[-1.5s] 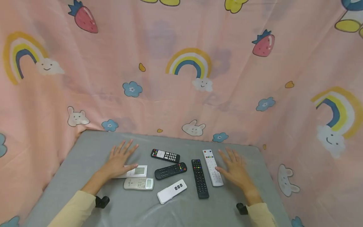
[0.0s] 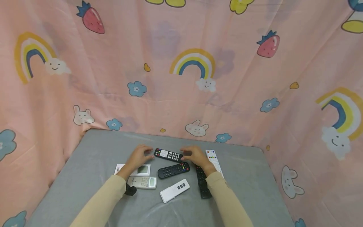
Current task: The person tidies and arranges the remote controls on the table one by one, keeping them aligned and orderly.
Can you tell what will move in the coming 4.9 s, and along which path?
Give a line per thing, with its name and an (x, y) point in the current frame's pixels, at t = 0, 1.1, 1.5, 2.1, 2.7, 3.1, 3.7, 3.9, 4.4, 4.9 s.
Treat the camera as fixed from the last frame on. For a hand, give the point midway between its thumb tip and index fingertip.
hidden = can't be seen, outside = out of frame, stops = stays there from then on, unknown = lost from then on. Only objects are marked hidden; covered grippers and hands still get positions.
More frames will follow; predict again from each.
black remote with white buttons: (168, 156) (169, 155) (168, 155) (166, 150) (161, 149) (159, 150) (155, 151) (154, 150) (151, 148) (150, 149)
left hand: (159, 152) (161, 154) (160, 153) (158, 146) (155, 143) (155, 142) (153, 141) (153, 140) (151, 138) (150, 137)
right hand: (186, 154) (185, 157) (185, 156) (181, 154) (174, 154) (171, 155) (167, 157) (165, 157) (161, 155) (158, 156)

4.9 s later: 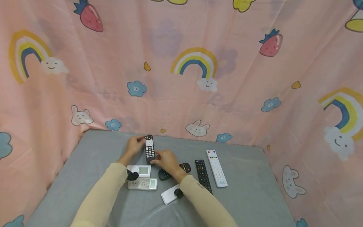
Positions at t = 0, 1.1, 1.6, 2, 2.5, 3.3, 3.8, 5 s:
white rectangular remote with LCD screen: (133, 171) (133, 171) (133, 171) (133, 171) (133, 171) (133, 171) (133, 171) (135, 160)
left hand: (150, 137) (150, 138) (150, 138) (149, 138) (145, 140) (127, 166) (125, 170) (126, 162)
right hand: (158, 156) (154, 158) (154, 158) (154, 158) (155, 159) (155, 168) (154, 169) (157, 157)

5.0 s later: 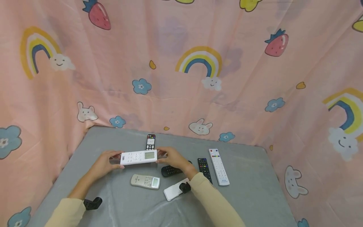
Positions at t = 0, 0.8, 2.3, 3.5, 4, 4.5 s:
white rectangular remote with LCD screen: (139, 157) (150, 153) (161, 154) (163, 150) stops
left hand: (130, 159) (141, 159) (155, 164) (162, 158) stops
right hand: (160, 155) (172, 148) (179, 141) (177, 137) stops

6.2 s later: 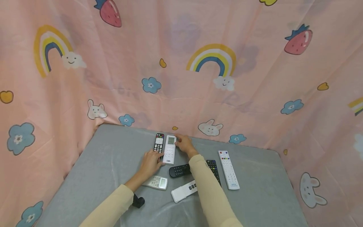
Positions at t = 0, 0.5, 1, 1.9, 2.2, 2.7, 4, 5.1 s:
black rounded remote: (185, 170) (185, 170) (185, 170) (185, 169) (186, 169) (186, 168) (189, 161) (186, 155)
left hand: (170, 158) (170, 158) (175, 165) (178, 171) (178, 171) (178, 170) (184, 171) (186, 166)
right hand: (180, 138) (182, 137) (188, 139) (204, 164) (204, 166) (204, 165) (206, 151) (198, 142)

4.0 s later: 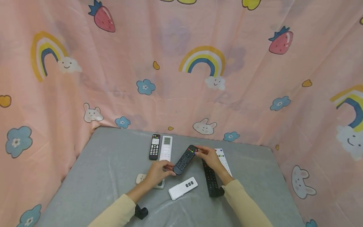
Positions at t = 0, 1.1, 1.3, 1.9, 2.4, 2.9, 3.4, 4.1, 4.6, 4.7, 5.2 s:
black rounded remote: (185, 160) (182, 154) (180, 152) stops
left hand: (180, 169) (181, 164) (181, 161) (181, 159) (181, 160) (181, 161) (181, 160) (182, 159) (180, 176) (180, 180) (179, 191)
right hand: (201, 149) (193, 141) (191, 140) (189, 139) (187, 139) (187, 140) (187, 140) (191, 140) (194, 154) (196, 159) (199, 177)

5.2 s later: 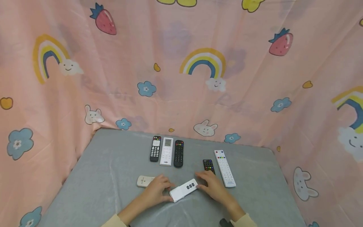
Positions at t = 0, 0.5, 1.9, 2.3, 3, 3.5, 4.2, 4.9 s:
white remote with three black buttons: (184, 190) (184, 191) (185, 179) (184, 176) (184, 176) (188, 168) (190, 160) (190, 154)
left hand: (180, 193) (180, 195) (180, 184) (181, 184) (183, 183) (187, 175) (191, 166) (192, 160)
right hand: (200, 179) (199, 182) (200, 171) (199, 167) (197, 165) (199, 157) (200, 149) (199, 143)

